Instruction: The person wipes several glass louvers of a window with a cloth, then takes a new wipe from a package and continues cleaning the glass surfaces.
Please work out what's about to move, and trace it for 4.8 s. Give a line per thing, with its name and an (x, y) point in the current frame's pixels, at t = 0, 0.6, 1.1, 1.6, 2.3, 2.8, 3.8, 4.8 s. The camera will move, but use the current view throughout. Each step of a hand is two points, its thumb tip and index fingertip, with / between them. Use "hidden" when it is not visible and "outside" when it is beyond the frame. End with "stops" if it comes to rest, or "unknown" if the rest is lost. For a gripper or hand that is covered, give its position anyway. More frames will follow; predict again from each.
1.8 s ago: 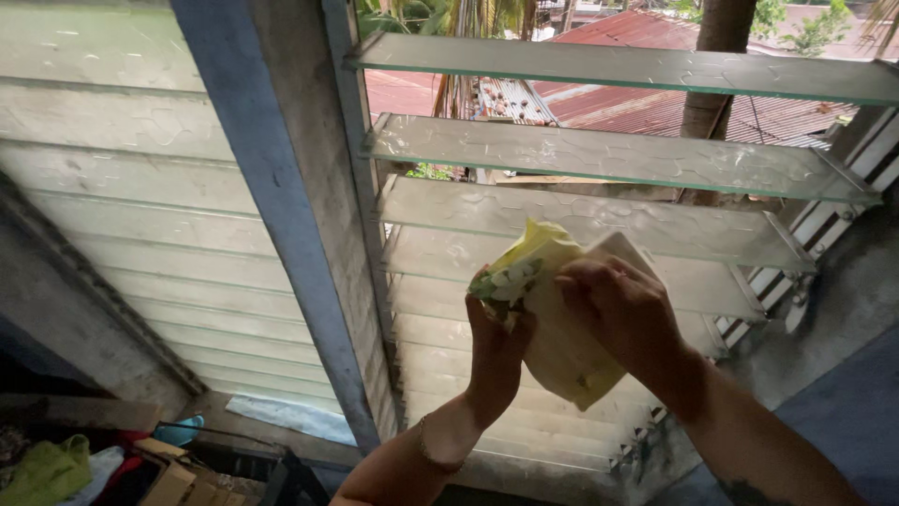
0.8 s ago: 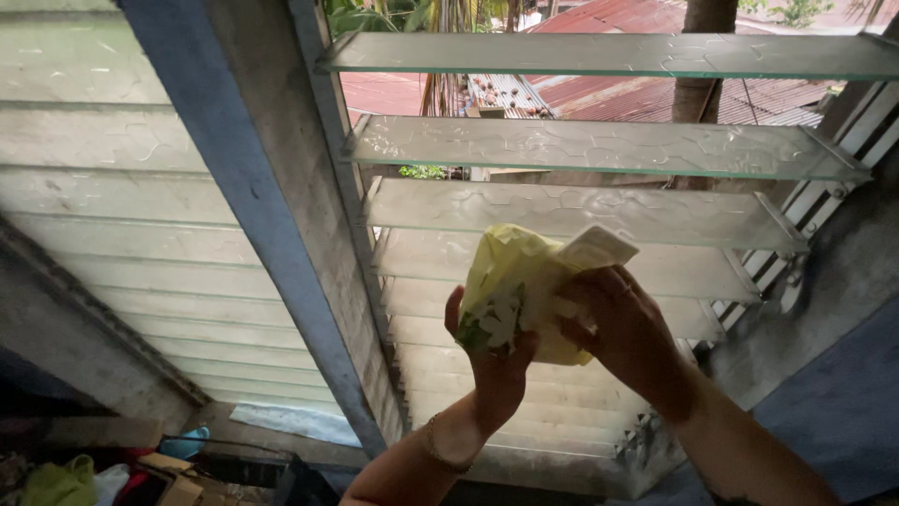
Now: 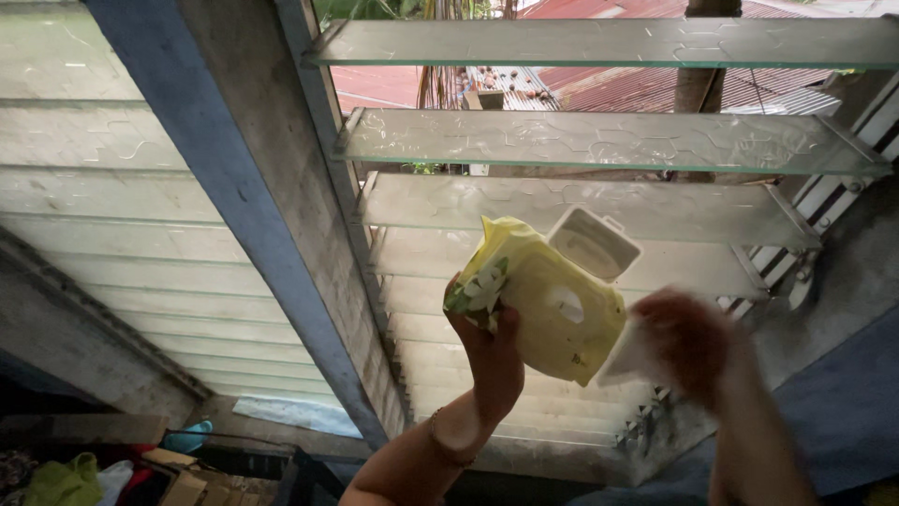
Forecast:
yellow wet wipes package: (542, 298) (534, 299) (542, 314) (540, 308) (533, 307) (554, 319) (564, 326) (348, 405)
crumpled bunch of white wipes: (628, 357) (664, 335) (694, 316) (788, 389) (687, 397) (614, 404) (797, 420) (400, 450)
left hand: (510, 312)/(467, 280) (530, 326)/(473, 298) (530, 329)/(475, 304) (506, 314)/(464, 291) (529, 333)/(478, 311) (557, 339)/(506, 311) (535, 323)/(495, 295) (268, 434)/(249, 425)
right hand: (674, 296)/(665, 290) (561, 313)/(568, 297) (761, 311)/(744, 303) (784, 330)/(792, 324) (568, 322)/(579, 312) (618, 337)/(622, 320) outside/(889, 354) (353, 418)/(343, 380)

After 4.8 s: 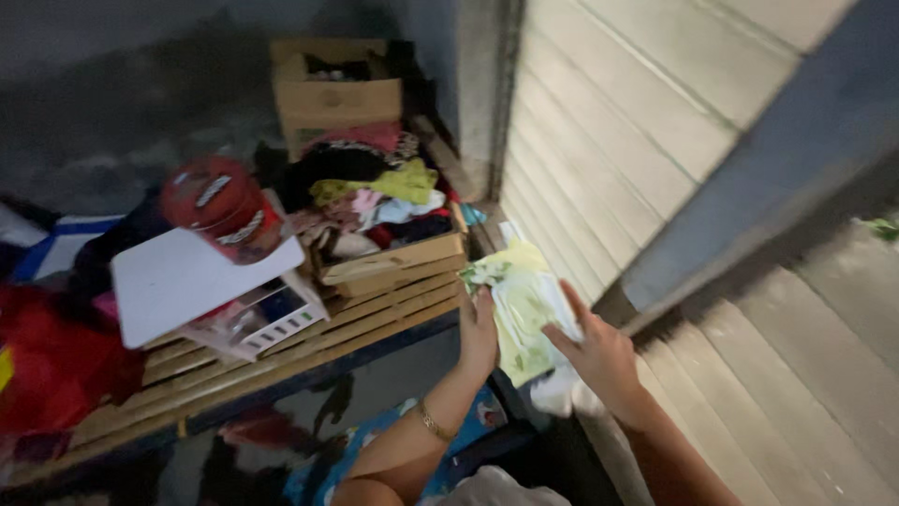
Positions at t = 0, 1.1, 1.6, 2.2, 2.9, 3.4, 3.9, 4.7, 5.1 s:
yellow wet wipes package: (520, 309) (431, 308) (390, 323) (398, 329) stops
crumpled bunch of white wipes: (565, 392) (460, 351) (424, 332) (440, 277) (721, 303) outside outside outside outside
left hand: (484, 290)/(472, 271) (413, 297)/(414, 294) (360, 302)/(371, 306) (395, 273)/(435, 264) (721, 329)/(727, 301) outside outside outside outside
right hand: (548, 335)/(561, 299) (423, 329)/(421, 302) (418, 317)/(421, 292) (464, 273)/(452, 251) (784, 358)/(840, 328) outside outside outside outside

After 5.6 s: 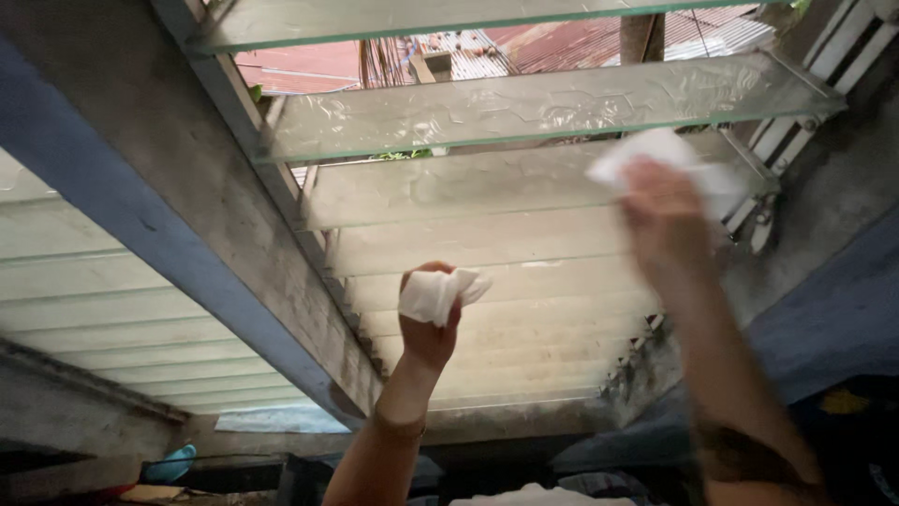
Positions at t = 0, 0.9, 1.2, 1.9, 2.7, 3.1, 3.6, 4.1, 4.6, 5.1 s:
crumpled bunch of white wipes: (440, 292) (449, 254) (447, 254) (436, 250) (444, 257) (348, 297) (321, 301) (325, 307) (344, 291) (397, 265)
single white wipe: (663, 166) (670, 174) (709, 137) (467, 195) (541, 194) (436, 175) (325, 183) (328, 204) (477, 193) (670, 248)
left hand: (463, 291)/(447, 269) (469, 252)/(439, 219) (466, 251)/(449, 231) (460, 248)/(447, 230) (457, 253)/(422, 223) (367, 287)/(325, 253) (335, 290)/(301, 262) (339, 294)/(306, 262) (358, 283)/(320, 251) (413, 260)/(405, 233)
right hand: (616, 194)/(619, 170) (663, 197)/(660, 182) (687, 141)/(692, 150) (492, 213)/(483, 192) (561, 241)/(558, 199) (431, 236)/(442, 173) (304, 257)/(304, 186) (338, 252)/(316, 230) (498, 220)/(473, 212) (685, 252)/(688, 240)

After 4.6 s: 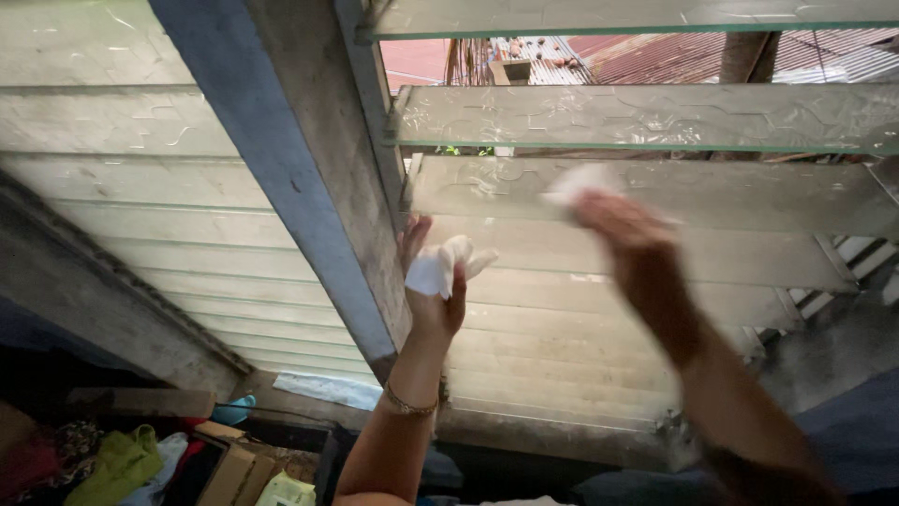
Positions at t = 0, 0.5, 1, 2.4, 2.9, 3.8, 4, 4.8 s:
crumpled bunch of white wipes: (444, 267) (497, 250) (508, 239) (507, 236) (507, 238) (509, 240) (506, 241) (499, 244)
single white wipe: (587, 190) (780, 274) (706, 203) (830, 218) (856, 231) (771, 240) (625, 239) (558, 205)
left hand: (457, 261)/(428, 227) (514, 247)/(510, 220) (525, 238)/(521, 214) (523, 233)/(514, 206) (522, 234)/(508, 205) stops
right hand: (605, 219)/(580, 208) (798, 279)/(805, 268) (738, 209)/(725, 186) (887, 226)/(889, 194) outside (846, 253)/(798, 213) (714, 239)/(659, 212) (641, 205)/(619, 184)

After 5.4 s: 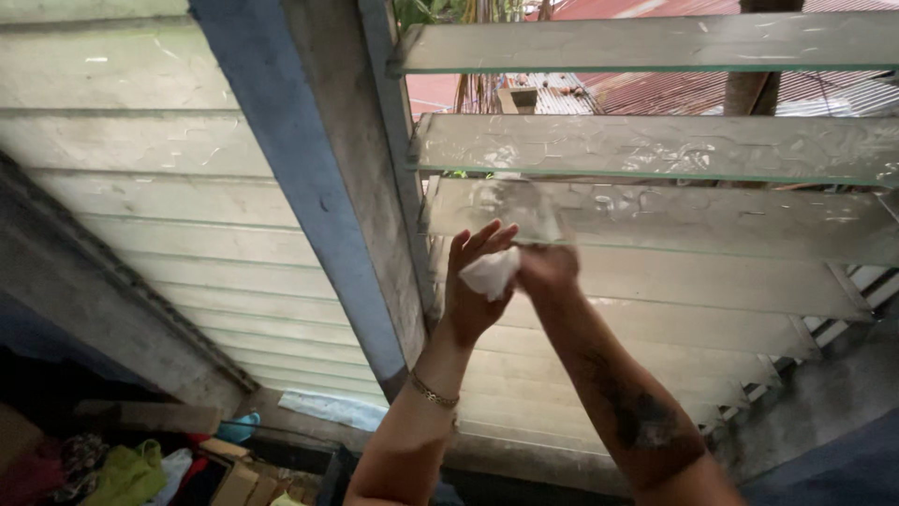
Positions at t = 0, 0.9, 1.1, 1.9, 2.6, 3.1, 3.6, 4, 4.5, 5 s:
crumpled bunch of white wipes: (490, 273) (419, 275) (413, 279) (422, 296) (484, 299) (497, 289) (565, 298) stops
single white wipe: (528, 214) (459, 223) (456, 210) (661, 271) (541, 254) (797, 266) (742, 239) (789, 258) (790, 259) (780, 228)
left hand: (515, 271)/(518, 242) (437, 271)/(423, 236) (429, 281)/(430, 251) (429, 300)/(417, 253) (497, 295)/(496, 279) (510, 287)/(501, 265) (578, 297)/(583, 280) stops
right hand: (575, 216)/(554, 201) (483, 204)/(460, 194) (452, 217)/(438, 204) (691, 283)/(681, 255) (525, 288)/(533, 264) (769, 283)/(777, 269) (724, 265)/(724, 256) (810, 272)/(789, 259) (782, 274)/(795, 269) (765, 242)/(774, 242)

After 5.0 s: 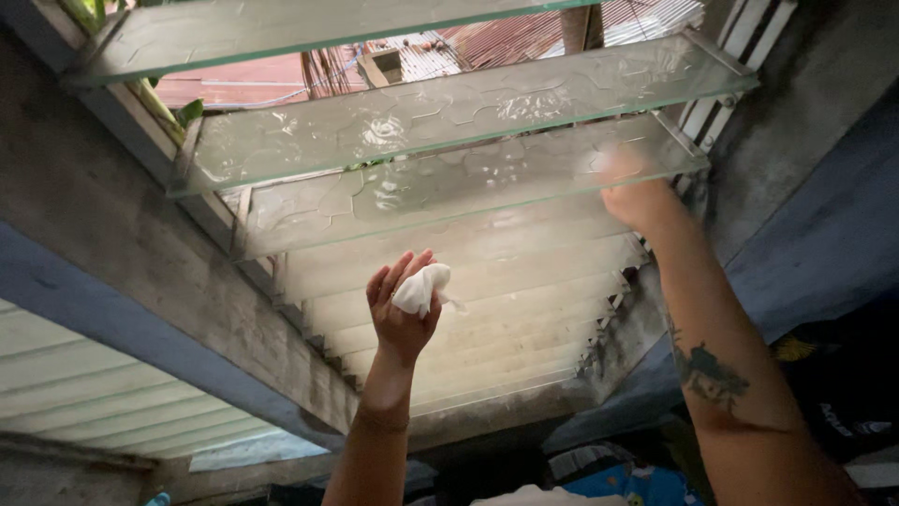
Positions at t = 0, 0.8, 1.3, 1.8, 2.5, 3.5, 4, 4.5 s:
single white wipe: (612, 162) (513, 219) (512, 210) (616, 166) (592, 183) (484, 239) (562, 222) (609, 208)
right hand: (603, 178)/(610, 175) (521, 242)/(519, 222) (529, 235)/(526, 226) (609, 178)/(605, 176) (585, 199)/(597, 208) (499, 261)/(499, 240) (561, 245)/(576, 213) (628, 234)/(605, 214)

